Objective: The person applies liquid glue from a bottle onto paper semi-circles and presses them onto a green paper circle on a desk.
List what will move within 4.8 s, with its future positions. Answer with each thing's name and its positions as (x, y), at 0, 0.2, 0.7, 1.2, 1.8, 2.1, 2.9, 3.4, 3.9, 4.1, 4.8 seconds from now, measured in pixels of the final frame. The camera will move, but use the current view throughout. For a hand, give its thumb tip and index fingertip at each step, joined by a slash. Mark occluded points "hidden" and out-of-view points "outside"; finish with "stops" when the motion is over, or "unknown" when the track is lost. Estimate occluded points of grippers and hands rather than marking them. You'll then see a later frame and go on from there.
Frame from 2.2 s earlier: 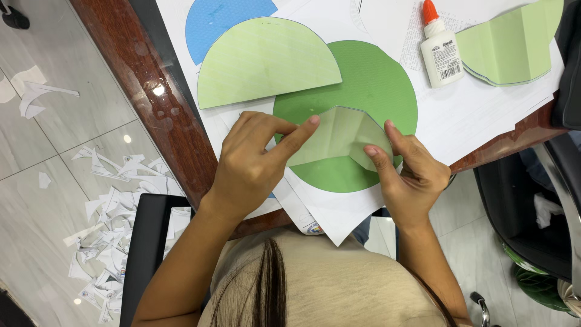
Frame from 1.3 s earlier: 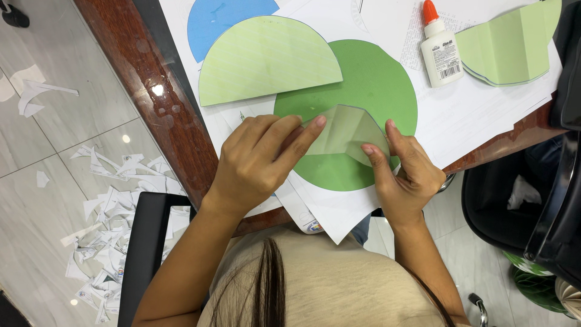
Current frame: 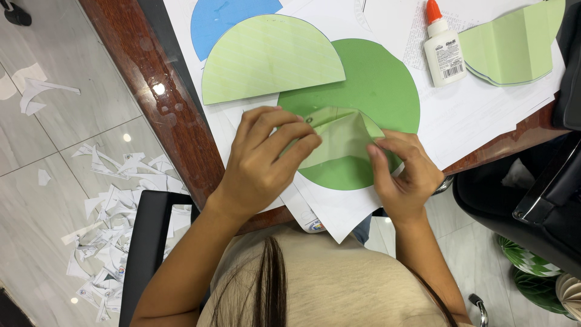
light green creased paper circle: (341, 138) (350, 146) (321, 141) (322, 131) (322, 130) (324, 131) (337, 133) (330, 120) (332, 121) (330, 125) (318, 134)
white glue bottle with orange cap: (443, 52) (443, 52) (443, 52) (443, 52) (443, 54) (427, 116) (481, 120) (414, 133) (429, 127) (423, 115) (408, 138)
left hand: (308, 141)/(314, 135) (316, 163)/(329, 151) (304, 213)/(304, 211) (325, 176)/(334, 146) (329, 173)/(348, 146) (332, 172)/(349, 153) (325, 164)/(316, 110) (308, 154)/(289, 80) (285, 144)/(321, 108) (296, 137)/(301, 106) (279, 166)/(281, 105)
right hand: (374, 143)/(381, 141) (429, 146)/(396, 141) (369, 117)/(383, 98) (408, 88)/(419, 84) (433, 72)/(463, 40) (456, 116)/(429, 100) (535, 132)/(473, 138) (432, 124)/(408, 138) (453, 120)/(422, 141) (447, 105)/(421, 115) (399, 135)/(399, 130)

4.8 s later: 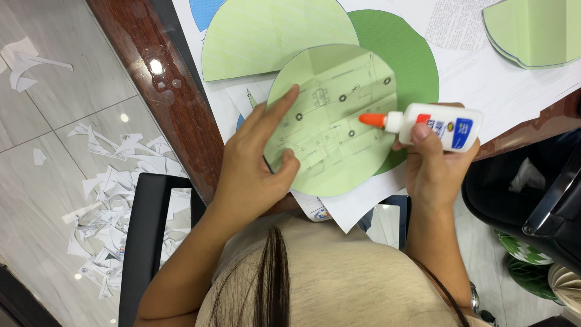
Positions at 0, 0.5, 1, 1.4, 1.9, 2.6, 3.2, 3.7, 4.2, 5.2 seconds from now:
white glue bottle with orange cap: (432, 126) (392, 173) (389, 166) (386, 166) (387, 163) (392, 158) (402, 152) (418, 144) (423, 143) (505, 137)
left hand: (287, 153)/(292, 86) (311, 161)/(307, 101) (312, 164)/(305, 103) stops
right hand: (418, 123)/(418, 117) (369, 167)/(387, 150) (367, 160)/(384, 144) (364, 160)/(381, 144) (365, 159)/(379, 142) (370, 152)/(384, 137) (383, 143)/(395, 132) (398, 135)/(410, 131) (404, 131)/(415, 125) (487, 125)/(485, 115)

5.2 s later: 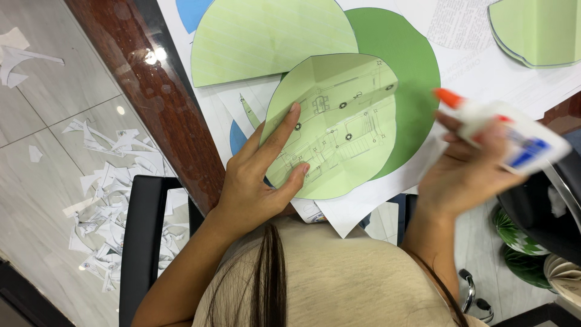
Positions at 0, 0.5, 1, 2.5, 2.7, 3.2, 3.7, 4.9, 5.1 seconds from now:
light green creased paper circle: (329, 125) (323, 130) (317, 131) (314, 128) (316, 129) (317, 129) (321, 129) (334, 117) (333, 117)
white glue bottle with orange cap: (508, 136) (409, 112) (382, 102) (384, 100) (401, 89) (404, 86) (432, 79) (408, 198) (405, 197)
left hand: (307, 167)/(296, 107) (305, 165)/(284, 106) (302, 169)/(286, 108) (299, 167)/(285, 106) (300, 168)/(286, 107) (300, 168)/(286, 108) (300, 169)/(286, 108) (312, 165)/(289, 103) (312, 164)/(289, 101)
right hand: (491, 123)/(489, 112) (382, 112)/(398, 97) (356, 97)/(372, 91) (362, 90)/(379, 87) (376, 80)/(391, 83) (379, 75)/(400, 78) (420, 65)/(434, 67) (389, 189)/(381, 179) (386, 188)/(383, 177)

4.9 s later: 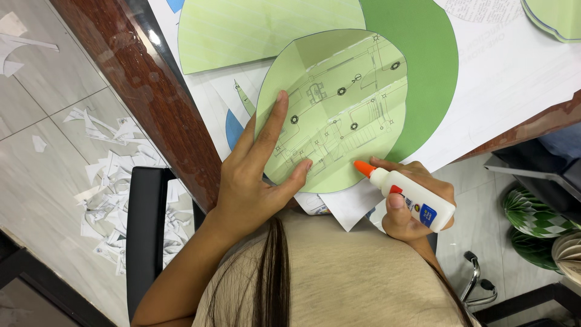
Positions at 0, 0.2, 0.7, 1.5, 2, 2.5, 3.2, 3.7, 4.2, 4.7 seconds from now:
light green creased paper circle: (331, 111) (331, 111) (330, 112) (330, 114) (329, 115) (330, 116) (332, 116) (331, 121) (326, 126) (324, 132)
white glue bottle with orange cap: (412, 198) (410, 196) (419, 191) (436, 186) (446, 181) (449, 178) (576, 112) (499, 64) (504, 62) (504, 62)
left hand: (308, 163)/(281, 97) (308, 162)/(281, 95) (308, 162)/(281, 97) (308, 164)/(281, 99) (306, 164)/(279, 99) (307, 165)/(280, 101) (297, 163)/(270, 106) (243, 124)/(269, 94) (289, 173)/(291, 170) (288, 190)/(267, 163)
right hand: (392, 189)/(384, 176) (389, 187)/(386, 173) (401, 179)/(414, 163) (417, 172)/(429, 166) (427, 166)/(438, 162) (430, 162)/(445, 159) (556, 120)/(549, 98) (490, 76)/(527, 61) (426, 182)/(445, 156) (390, 158)/(408, 116)

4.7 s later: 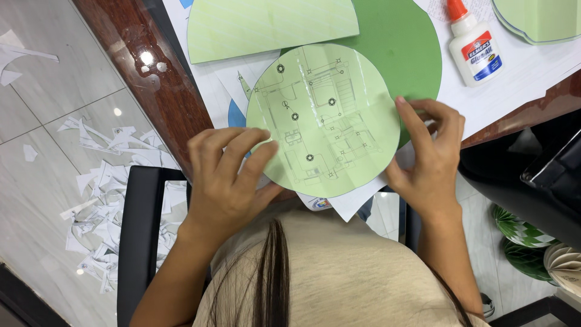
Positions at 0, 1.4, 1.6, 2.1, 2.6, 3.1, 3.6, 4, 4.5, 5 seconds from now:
light green creased paper circle: (323, 120) (332, 111) (334, 111) (327, 108) (324, 108) (323, 106) (320, 101) (324, 102) (320, 101) (322, 109)
left hand: (291, 174)/(272, 146) (280, 142)/(249, 78) (291, 144)/(316, 111) (361, 181)/(367, 137) (373, 169)/(375, 126) (360, 151)/(378, 98) (357, 141)/(343, 94) (363, 178)/(352, 134) (353, 164)/(342, 118) (345, 161)/(342, 122)
right hand: (384, 147)/(398, 104) (369, 139)/(399, 143) (381, 141)/(412, 135) (381, 158)/(380, 143) (388, 163)/(389, 144) (390, 161)/(388, 146) (372, 147)/(369, 124) (380, 142)/(379, 123) (366, 145)/(354, 114) (354, 130)/(351, 91)

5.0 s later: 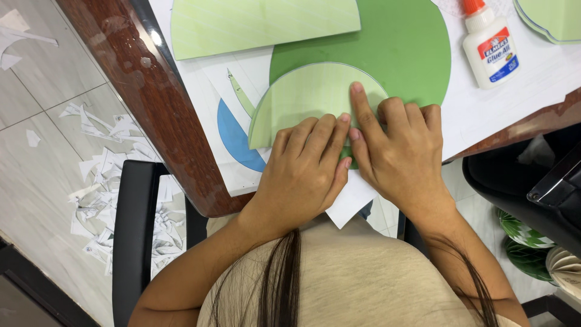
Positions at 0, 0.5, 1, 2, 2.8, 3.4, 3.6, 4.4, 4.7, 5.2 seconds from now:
light green creased paper circle: (322, 104) (326, 105) (326, 91) (330, 98) (339, 95) (330, 96) (334, 101) (331, 97) stops
left hand: (346, 160)/(343, 119) (323, 148)/(308, 153) (339, 160)/(333, 123) (359, 144)/(342, 85) (314, 171)/(310, 132) (320, 161)/(308, 110) (322, 152)/(311, 101) (289, 167)/(286, 142) (293, 162)/(286, 132) (303, 152)/(289, 107)
right hand: (356, 128)/(353, 86) (373, 109)/(371, 69) (333, 112)/(393, 42) (345, 74)/outside (323, 127)/(331, 100) (308, 96)/(342, 83) (313, 80)/(351, 67) (298, 131)/(339, 110) (294, 122)/(339, 101) (292, 94)/(339, 85)

